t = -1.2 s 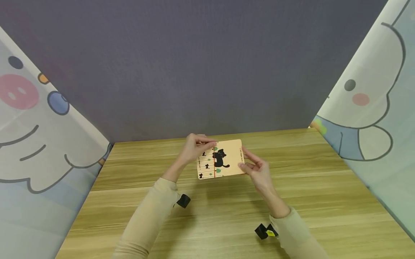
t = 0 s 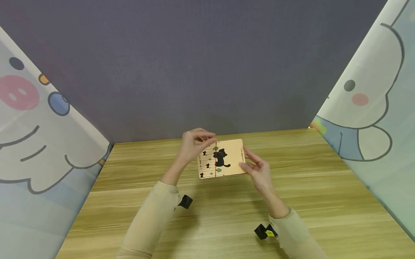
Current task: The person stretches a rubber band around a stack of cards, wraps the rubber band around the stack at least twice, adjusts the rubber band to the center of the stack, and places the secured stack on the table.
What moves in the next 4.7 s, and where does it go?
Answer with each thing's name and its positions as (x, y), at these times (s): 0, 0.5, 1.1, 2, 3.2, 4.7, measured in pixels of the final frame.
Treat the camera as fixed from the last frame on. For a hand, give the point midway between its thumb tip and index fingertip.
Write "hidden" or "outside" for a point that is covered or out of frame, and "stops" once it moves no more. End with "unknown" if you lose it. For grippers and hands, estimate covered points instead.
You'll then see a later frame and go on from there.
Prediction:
stack of cards with black cat picture: (221, 158) (225, 153) (224, 145) (221, 146) (218, 149) (217, 151)
red rubber band: (215, 159) (219, 153) (218, 145) (217, 146) (215, 149) (216, 151)
left hand: (215, 139) (208, 146) (208, 163) (213, 167) (218, 169) (222, 172)
right hand: (243, 157) (247, 152) (247, 145) (244, 146) (240, 150) (239, 152)

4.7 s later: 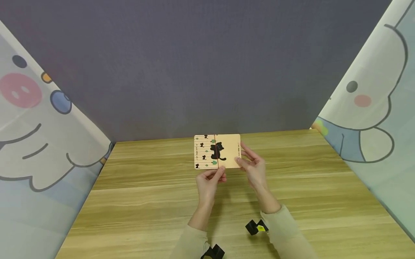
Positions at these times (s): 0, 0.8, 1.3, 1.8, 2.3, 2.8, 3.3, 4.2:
stack of cards with black cat picture: (218, 151) (219, 155) (220, 157) (220, 158) (220, 159) (221, 161) stops
red rubber band: (217, 151) (218, 155) (219, 157) (218, 158) (218, 159) (220, 161) stops
left hand: (223, 172) (215, 161) (208, 142) (214, 141) (216, 146) (219, 148) (217, 145) (218, 143)
right hand: (240, 152) (241, 156) (242, 158) (242, 158) (241, 159) (242, 161) stops

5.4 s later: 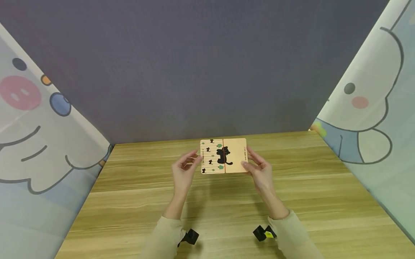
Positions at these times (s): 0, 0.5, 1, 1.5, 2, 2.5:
stack of cards with black cat picture: (224, 155) (222, 156) (220, 158) (220, 162) (220, 166) (220, 168)
red rubber band: (224, 156) (222, 156) (220, 158) (220, 162) (220, 166) (219, 168)
left hand: (199, 157) (201, 161) (201, 164) (203, 166) (205, 170) (204, 172)
right hand: (247, 157) (243, 156) (238, 158) (236, 162) (236, 167) (235, 169)

